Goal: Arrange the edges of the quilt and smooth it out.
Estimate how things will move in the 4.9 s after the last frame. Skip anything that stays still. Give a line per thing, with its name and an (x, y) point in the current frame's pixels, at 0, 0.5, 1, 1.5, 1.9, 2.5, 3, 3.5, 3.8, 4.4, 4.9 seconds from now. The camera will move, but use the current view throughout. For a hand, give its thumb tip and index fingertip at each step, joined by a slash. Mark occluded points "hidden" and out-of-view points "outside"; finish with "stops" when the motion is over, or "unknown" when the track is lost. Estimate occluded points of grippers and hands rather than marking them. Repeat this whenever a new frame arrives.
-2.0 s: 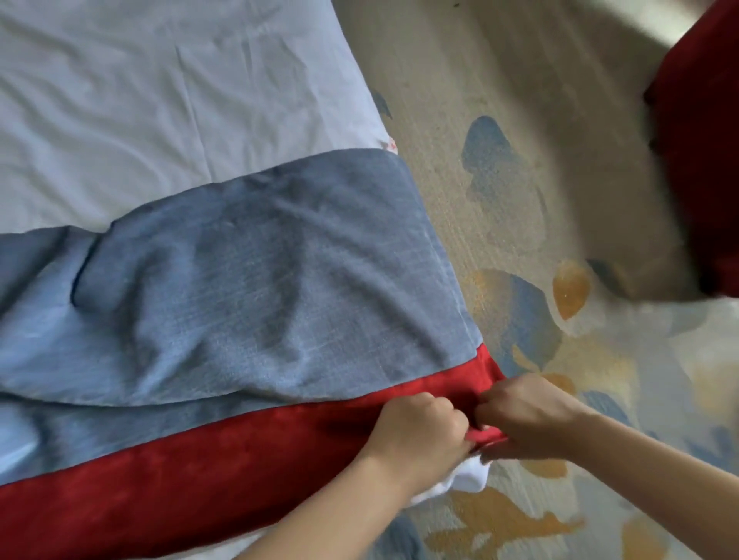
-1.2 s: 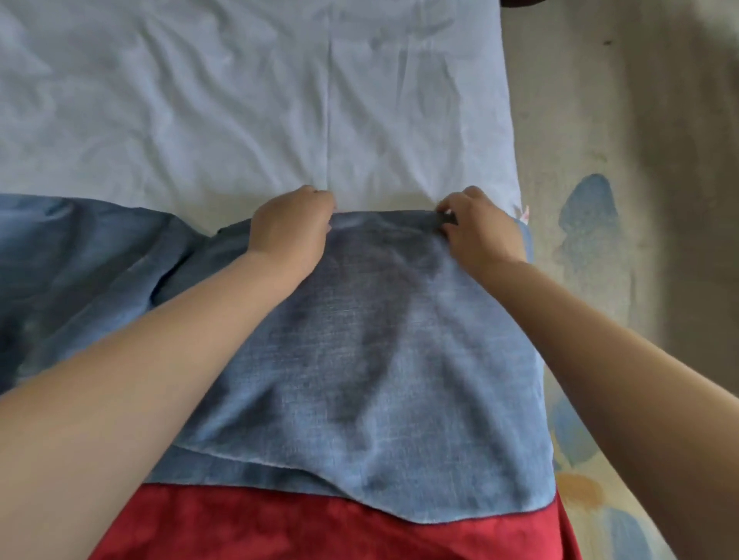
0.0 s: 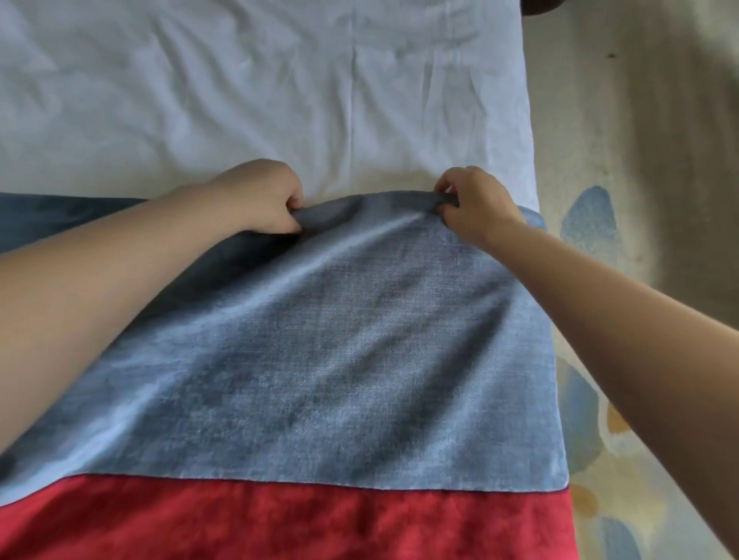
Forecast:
blue and red bed runner: (306, 369) (297, 357) (292, 384) (292, 384) (292, 384) (177, 427) (124, 430) outside outside outside outside
left hand: (299, 228)/(292, 220) (248, 173)/(266, 160) (340, 268)/(360, 243) (364, 417)/(381, 387) outside outside outside outside outside outside outside
right hand: (445, 201)/(436, 195) (465, 192)/(443, 185) (459, 245)/(449, 236) (439, 404)/(432, 359) outside outside outside outside outside outside outside

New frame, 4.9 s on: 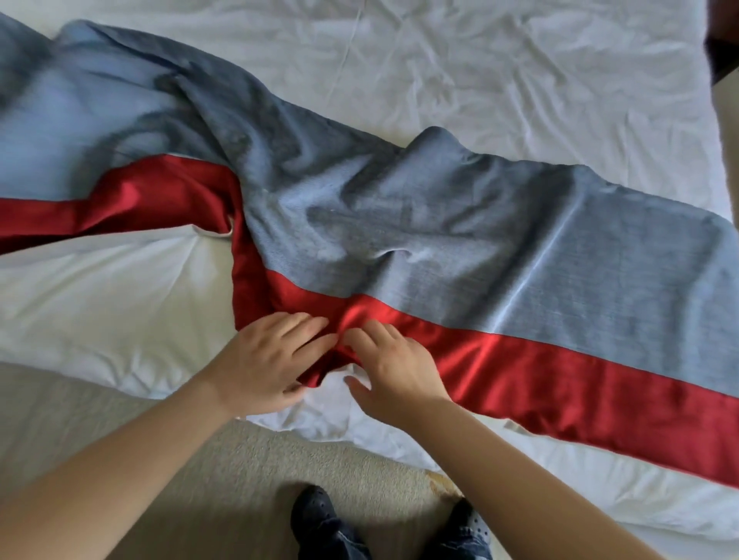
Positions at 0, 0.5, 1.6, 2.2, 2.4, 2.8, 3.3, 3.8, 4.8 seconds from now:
blue and red bed runner: (346, 242) (297, 236) (387, 242) (428, 231) (422, 226) (417, 210) (408, 210) (368, 186) (253, 163)
left hand: (300, 381)/(321, 337) (216, 313)/(227, 330) (351, 168)/(373, 158) (384, 155)/(384, 153) (353, 129)/(358, 124) (348, 102)/(347, 101) (334, 107)/(332, 101) (291, 109)/(304, 94) (202, 61)/(180, 52)
right hand: (348, 385)/(352, 352) (309, 394)/(297, 368) (488, 184)/(476, 174) (482, 156)/(478, 147) (466, 149)/(460, 148) (472, 125)/(460, 131) (476, 144)/(478, 142) (419, 91)/(407, 88) (300, 74)/(296, 72)

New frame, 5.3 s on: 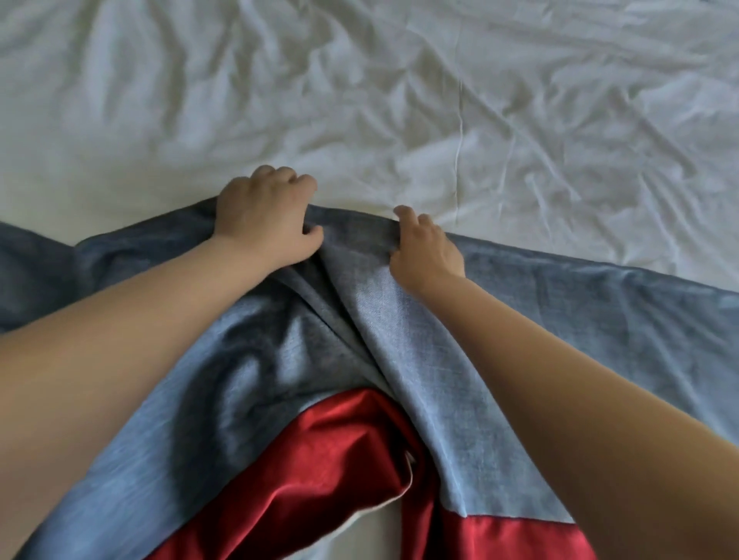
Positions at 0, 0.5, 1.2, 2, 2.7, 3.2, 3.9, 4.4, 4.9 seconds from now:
blue and red bed runner: (364, 369) (339, 408) (257, 419) (262, 433) (316, 430) (340, 428) (394, 427) (443, 423) (492, 426)
left hand: (319, 221)/(306, 189) (318, 298)/(276, 243) outside/(274, 530) outside outside outside outside outside outside
right hand: (398, 248)/(398, 214) (341, 273)/(350, 216) (386, 544)/(371, 504) outside outside outside outside outside outside

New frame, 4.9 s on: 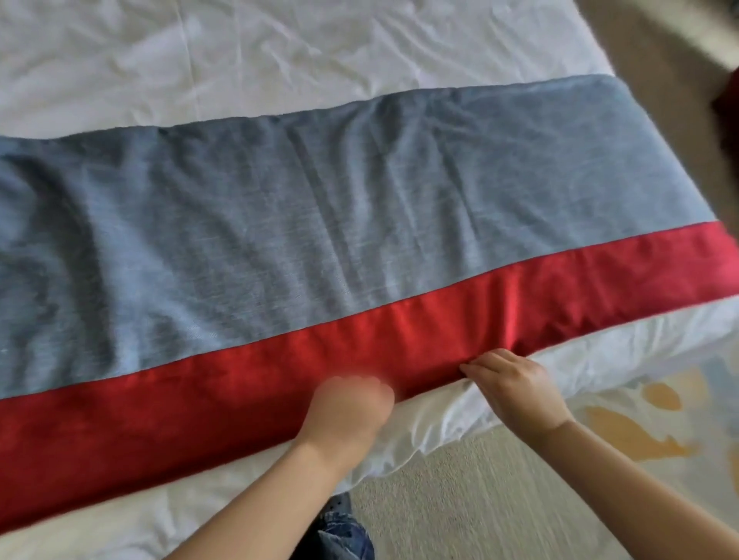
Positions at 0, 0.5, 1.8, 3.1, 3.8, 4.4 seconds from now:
blue and red bed runner: (312, 271) (328, 262) (469, 239) (105, 331) (105, 331) (2, 333)
left hand: (340, 443)/(364, 430) (420, 423)/(427, 405) (615, 358)/(663, 338) (172, 244)/(146, 232) outside outside
right hand: (486, 389)/(468, 373) (536, 361)/(520, 344) (730, 314)/(724, 309) (227, 217)/(262, 175) outside outside

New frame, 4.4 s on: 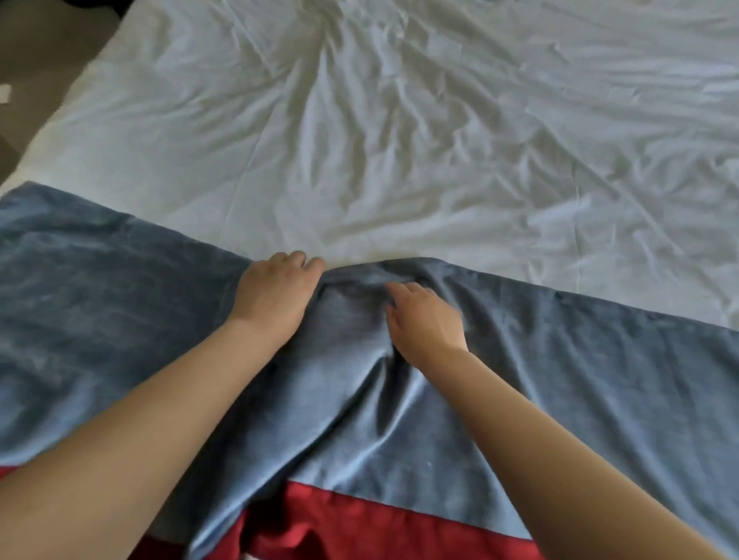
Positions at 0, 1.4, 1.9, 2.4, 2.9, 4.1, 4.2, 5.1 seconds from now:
blue and red bed runner: (364, 404) (321, 378) (317, 368) (314, 373) (320, 373) (320, 373) (310, 379) (315, 352)
left hand: (284, 288)/(311, 270) (283, 262)/(285, 259) (222, 223)/(232, 218) (280, 219)/(280, 225) (315, 212)/(303, 200) (258, 543)/(235, 508) outside/(227, 533) outside
right hand: (393, 301)/(389, 289) (371, 253)/(365, 239) (364, 246)/(360, 241) (417, 262)/(408, 265) (394, 230)/(411, 215) (288, 524)/(322, 491) (272, 546)/(302, 514) outside

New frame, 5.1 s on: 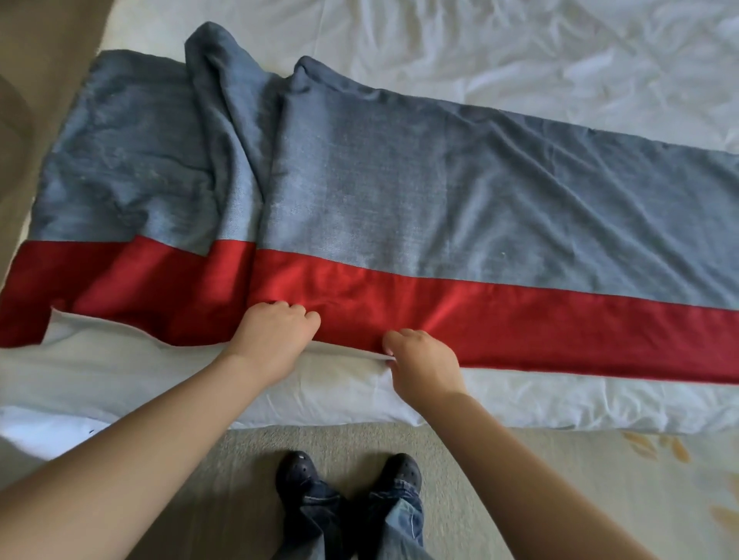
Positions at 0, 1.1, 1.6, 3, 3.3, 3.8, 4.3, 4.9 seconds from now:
blue and red bed runner: (375, 225) (379, 232) (379, 232) (349, 221) (324, 222) (314, 228) (304, 231) (280, 208)
left hand: (258, 363)/(290, 344) (251, 314)/(235, 271) (146, 368)/(145, 314) (75, 317)/(111, 306) outside/(24, 292) (81, 365)/(82, 366) (73, 387)/(67, 374) (194, 105)/(212, 108)
right hand: (403, 355)/(389, 348) (289, 306)/(287, 259) (170, 365)/(183, 323) (208, 345)/(199, 313) (96, 340)/(106, 325) (158, 362)/(159, 366) (164, 378)/(154, 373) (263, 106)/(260, 111)

